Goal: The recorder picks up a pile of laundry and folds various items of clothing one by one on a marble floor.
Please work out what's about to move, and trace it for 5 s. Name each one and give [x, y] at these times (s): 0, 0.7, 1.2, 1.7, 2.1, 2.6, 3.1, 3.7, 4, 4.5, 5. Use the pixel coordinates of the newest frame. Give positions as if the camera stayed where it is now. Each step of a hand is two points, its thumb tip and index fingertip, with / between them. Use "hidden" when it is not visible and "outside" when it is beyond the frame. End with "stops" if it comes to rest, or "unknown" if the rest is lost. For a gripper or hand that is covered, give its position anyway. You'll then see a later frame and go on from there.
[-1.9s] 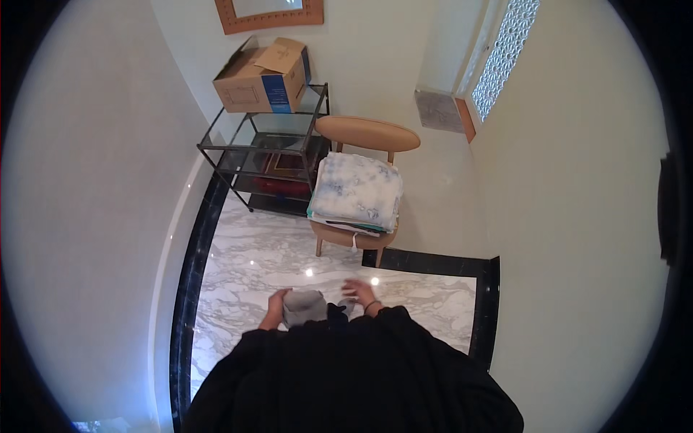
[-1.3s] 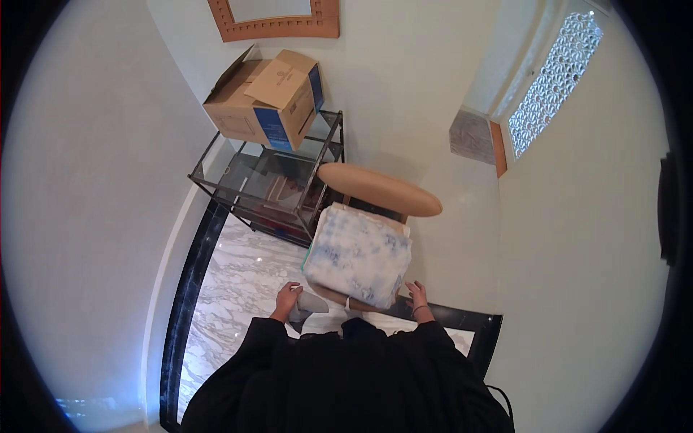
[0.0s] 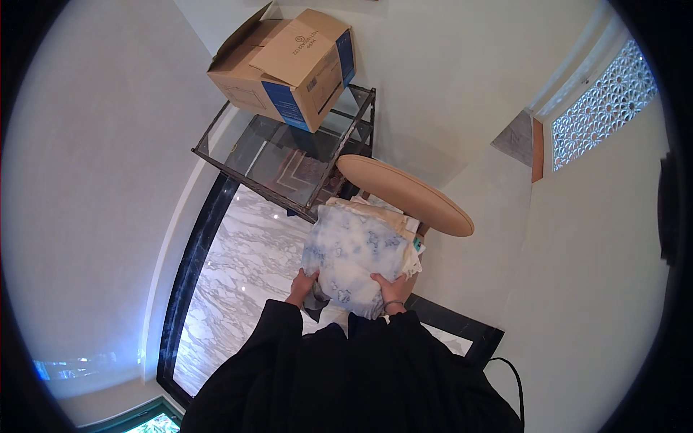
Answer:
grey cloth: [317, 297] [311, 296] [318, 301] [316, 302] [315, 300] [312, 302] [307, 307] [309, 304] [307, 308] stops
blue-white tie-dye garment: [353, 259] [350, 256] [355, 257] [354, 256] [355, 259] [351, 259] [348, 270] [347, 265] [345, 269] [345, 268] [341, 272]
maroon and brown satin clothes: hidden hidden hidden hidden hidden hidden [401, 231] [401, 231] [401, 231] [394, 226] [386, 222]
left hand: [319, 272]/[302, 268] [309, 273]/[301, 270] [316, 278]/[313, 273] [313, 278]/[308, 272] [313, 278]/[308, 273] [311, 281]/[310, 278] [309, 287]/[307, 284] [310, 283]/[309, 280] [309, 285]/[302, 281] stops
right hand: [373, 276]/[393, 267] [372, 276]/[394, 268] [377, 272]/[398, 270] [375, 272]/[387, 262] [394, 267]/[414, 254] [370, 254]/[406, 232] [373, 274]/[386, 259] [370, 266]/[386, 248] [369, 274]/[391, 252] [371, 274]/[395, 253] [366, 277]/[389, 256]

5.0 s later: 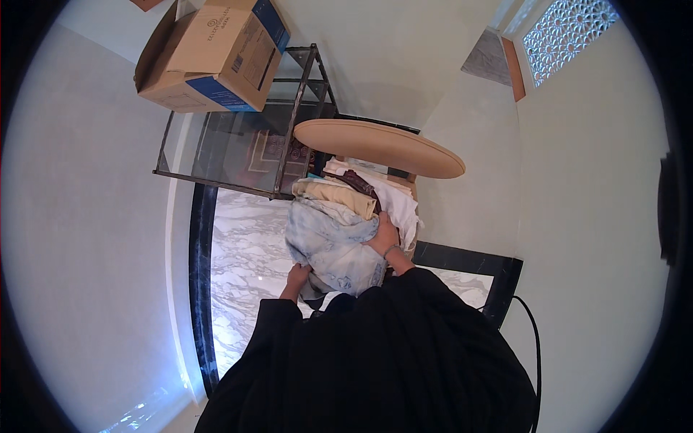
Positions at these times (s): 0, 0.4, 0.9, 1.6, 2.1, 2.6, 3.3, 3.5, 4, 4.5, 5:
grey cloth: [313, 289] [316, 291] hidden hidden hidden hidden [404, 400] [406, 401] [425, 416] outside outside
stack of folded clothes: [336, 233] [340, 233] [318, 244] [289, 284] [285, 321] [346, 329] [417, 432] [412, 432] [442, 408] [432, 409] [432, 409]
blue-white tie-dye garment: [334, 245] [339, 242] [317, 267] [292, 321] [280, 334] [308, 303] [410, 412] [409, 415] [452, 379] [450, 360] [450, 360]
teal garment: hidden hidden [311, 201] [241, 287] [245, 345] [333, 366] hidden hidden hidden outside outside
maroon and brown satin clothes: [360, 184] [352, 178] [349, 228] [304, 310] [314, 415] outside outside outside outside outside outside
left hand: [311, 266]/[301, 264] [313, 265]/[305, 262] [299, 277]/[301, 273] [321, 300]/[316, 292] [319, 342]/[312, 334] [337, 354]/[343, 346] [417, 400]/[413, 398] [416, 401]/[414, 401] [439, 416]/[439, 414] outside [394, 415]/[397, 411]
right hand: [362, 243]/[380, 214] [366, 233]/[384, 206] [333, 284]/[330, 260] [313, 340]/[307, 308] [304, 390]/[305, 367] [349, 412]/[373, 393] outside outside outside outside outside

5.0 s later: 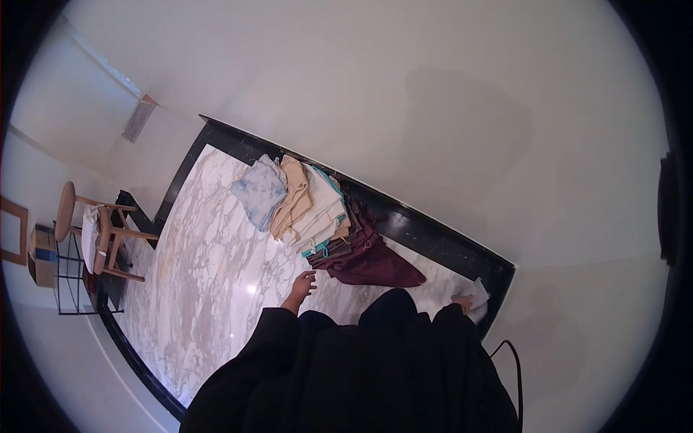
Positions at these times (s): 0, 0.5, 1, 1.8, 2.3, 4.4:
stack of folded clothes: [314, 216] [314, 216] [291, 204] [287, 208] stops
teal garment: [331, 222] [331, 222] [297, 228] [277, 272] [292, 250] [313, 246]
maroon and brown satin clothes: [370, 257] [370, 257] [320, 228] [364, 220] [388, 230] [388, 230]
beige garment with red print: hidden [341, 225] [341, 225] [341, 225] [327, 221] [350, 230]
left hand: [315, 276]/[315, 272] [322, 252]/[327, 238] [328, 206]/[328, 200] [279, 218]/[280, 215] [303, 254]/[296, 241] [244, 284]/[250, 276]
right hand: [445, 294]/[461, 291] [383, 281]/[389, 267] [336, 234]/[350, 212] [382, 207]/[393, 198] [328, 251]/[338, 237] outside

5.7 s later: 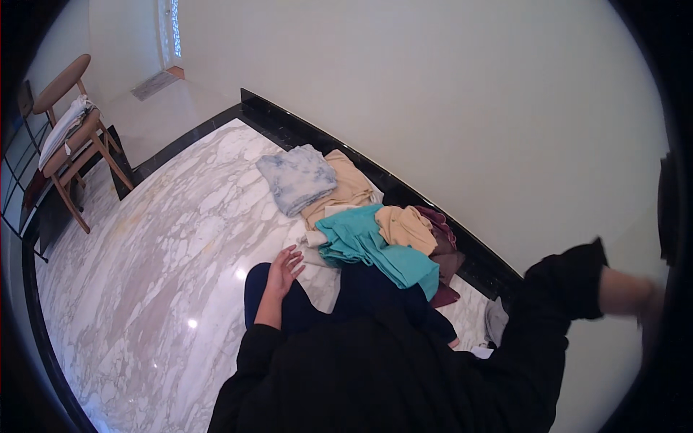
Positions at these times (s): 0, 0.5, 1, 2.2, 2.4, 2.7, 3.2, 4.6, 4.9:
blue-white tie-dye garment: [297, 179] [297, 179] [286, 163] [391, 226] stops
blue-white tie-dye garment: hidden hidden [295, 187] [300, 160] [314, 121] [338, 119] [305, 144] [247, 260] [258, 238]
left hand: [287, 252]/[294, 247] [297, 250]/[307, 249] [304, 251]/[312, 250] [305, 251]/[313, 252] [296, 242]/[297, 239] [316, 194]/[293, 172] [189, 165]/[187, 158] [157, 295]/[163, 301] [216, 248]/[208, 232]

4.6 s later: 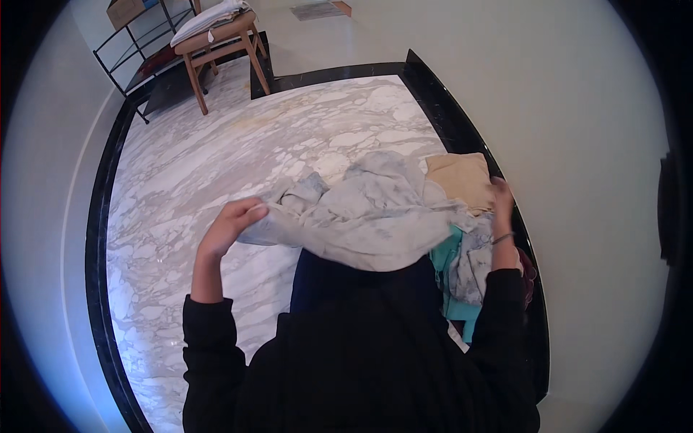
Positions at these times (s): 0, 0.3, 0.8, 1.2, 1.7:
blue-white tie-dye garment: [363, 216] [382, 201] [426, 208] [442, 226] [391, 240]
left hand: [260, 206]/[263, 214] [344, 194]/[343, 173] [305, 213]/[306, 202] [262, 178]/[263, 162] [230, 228]/[240, 222]
right hand: [499, 194]/[507, 189] [344, 229]/[344, 215] [598, 200]/[586, 184] [639, 280]/[639, 258] [529, 238]/[530, 244]

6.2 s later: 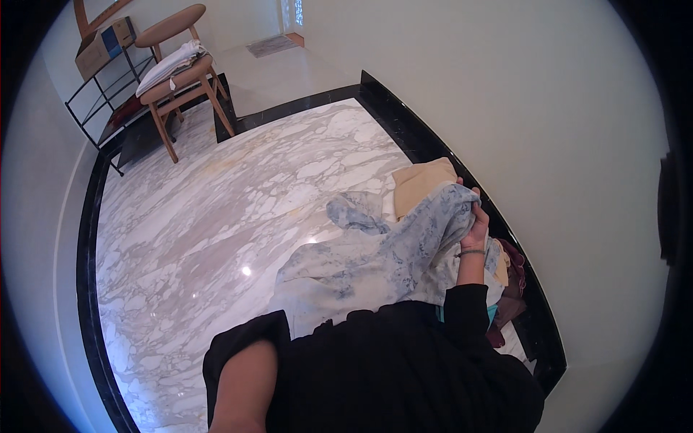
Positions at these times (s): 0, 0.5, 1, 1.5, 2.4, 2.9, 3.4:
blue-white tie-dye garment: [374, 260] [372, 262] [367, 262] [372, 268] [343, 303] [343, 301] [378, 265]
right hand: [474, 204]/[474, 193] [468, 207]/[467, 193] [459, 217]/[458, 211] [450, 231]/[433, 225] [533, 221]/[531, 214] [461, 249]/[461, 249] [457, 254]/[455, 252]

